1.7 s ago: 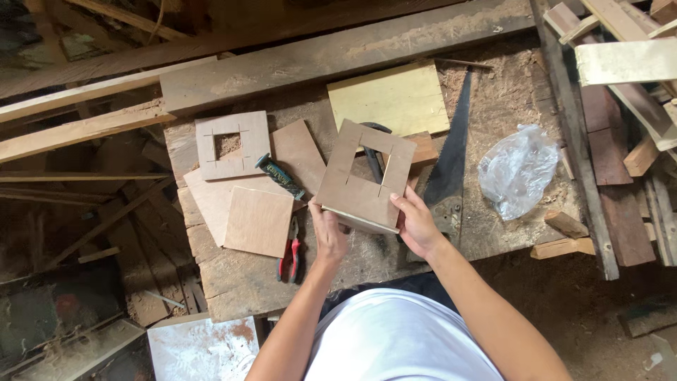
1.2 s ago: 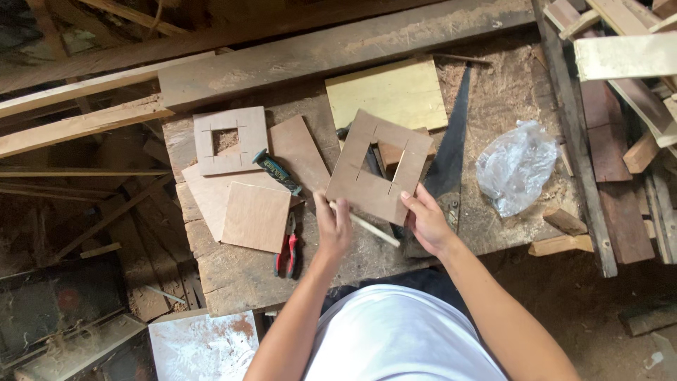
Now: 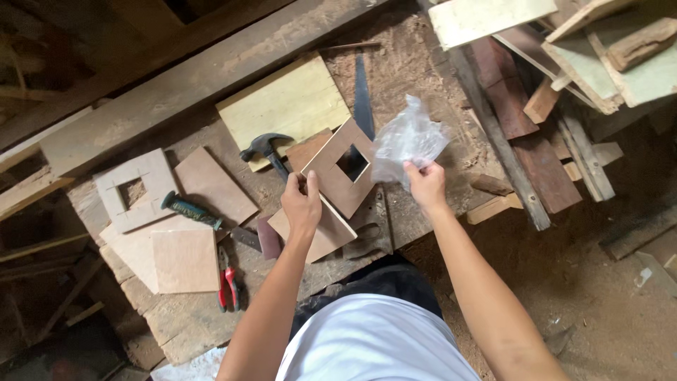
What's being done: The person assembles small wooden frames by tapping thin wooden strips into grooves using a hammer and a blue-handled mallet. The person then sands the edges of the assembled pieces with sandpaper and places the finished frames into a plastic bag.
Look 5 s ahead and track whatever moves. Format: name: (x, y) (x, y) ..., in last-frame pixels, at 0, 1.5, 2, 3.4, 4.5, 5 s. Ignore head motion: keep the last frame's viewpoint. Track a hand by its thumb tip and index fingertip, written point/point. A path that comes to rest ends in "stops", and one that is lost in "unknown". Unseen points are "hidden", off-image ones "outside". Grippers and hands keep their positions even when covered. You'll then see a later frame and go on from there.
plywood panel with square cutout: (345, 166) (342, 181) stops
plain plywood square: (315, 229) (310, 249) (319, 251) (308, 260) stops
clear plastic bag: (408, 143) (206, 215) (227, 211) (229, 194) (269, 218) (263, 222)
left hand: (311, 172)/(308, 181) (251, 229)/(256, 224) (257, 231)/(254, 218) (228, 216)/(229, 208) (269, 234)/(268, 229) (270, 233)/(268, 224)
right hand: (406, 160)/(404, 159) (273, 244)/(269, 227) (282, 238)/(274, 231) (294, 182)/(294, 183) (290, 212)/(287, 222) (286, 232)/(283, 218)

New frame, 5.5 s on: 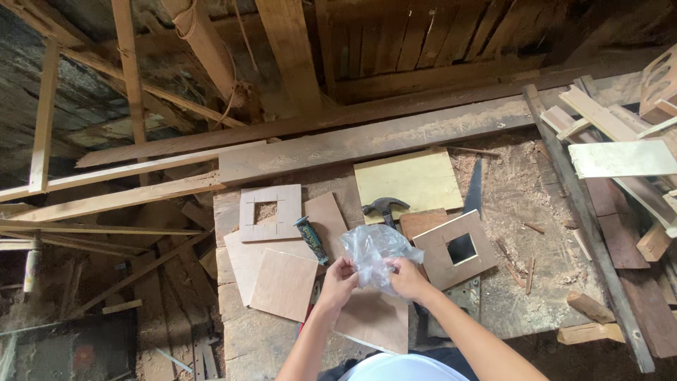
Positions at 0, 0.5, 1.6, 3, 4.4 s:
plain plywood square: (373, 320) (373, 320) (373, 320) (373, 320) (363, 280)
clear plastic bag: (379, 254) (373, 251) (383, 250) (381, 244) (392, 215)
left hand: (362, 274)/(357, 267) (361, 275)/(360, 262) (359, 269)/(362, 263) (355, 259)/(356, 249) (341, 259)/(339, 259)
right hand: (381, 273)/(374, 267) (380, 270)/(378, 262) (380, 262)/(380, 254) (383, 258)/(384, 250) (380, 221)/(384, 218)

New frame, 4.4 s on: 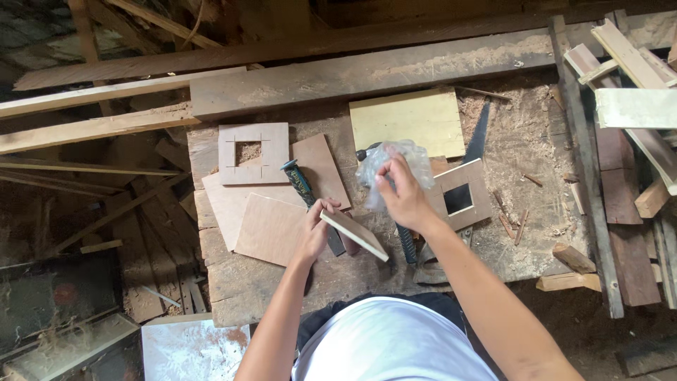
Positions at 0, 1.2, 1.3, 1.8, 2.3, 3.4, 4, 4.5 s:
plywood panel with square cutout: (456, 198) (456, 198) (456, 198) (449, 201) (451, 215) (396, 243) (397, 241) (374, 249)
plain plywood square: (354, 234) (388, 220) (384, 226) (392, 242) (390, 238) (356, 274) (359, 274) (362, 275)
clear plastic bag: (394, 171) (379, 159) (381, 157) (408, 177) (407, 174) (410, 178) (410, 178) (387, 199)
left hand: (333, 214)/(331, 213) (371, 202)/(365, 190) (373, 200)/(362, 195) (397, 209)/(388, 202) (394, 202)/(390, 206) (317, 246)/(337, 244) (349, 233)/(343, 238) (342, 228)/(341, 235)
right hand: (378, 176)/(383, 174) (377, 173)/(378, 178) (386, 166)/(384, 171) (452, 196)/(454, 195) (461, 200)/(460, 202) (377, 237)/(383, 234) (380, 236)/(385, 233) (385, 233)/(388, 232)

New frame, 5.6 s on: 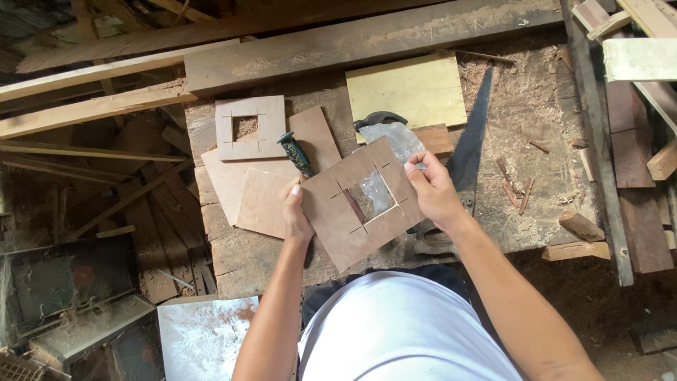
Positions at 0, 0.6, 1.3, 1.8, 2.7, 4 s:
plywood panel with square cutout: (362, 203) (398, 204) (390, 216) (379, 195) (396, 195) (377, 210)
plain plywood square: hidden (337, 232) (349, 222) (350, 230) hidden (348, 229)
clear plastic bag: (389, 153) (380, 141) (380, 141) (380, 141) (380, 141) (401, 134)
left hand: (298, 189)/(308, 192) (306, 189)/(327, 203) (320, 166)/(343, 189) (311, 172)/(337, 188) (340, 179)/(346, 171) (353, 209)/(345, 185)
right hand: (407, 167)/(407, 169) (413, 159)/(414, 157) (374, 172)/(372, 169) (383, 148)/(384, 148) (438, 170)/(438, 170) (443, 122)/(440, 121)

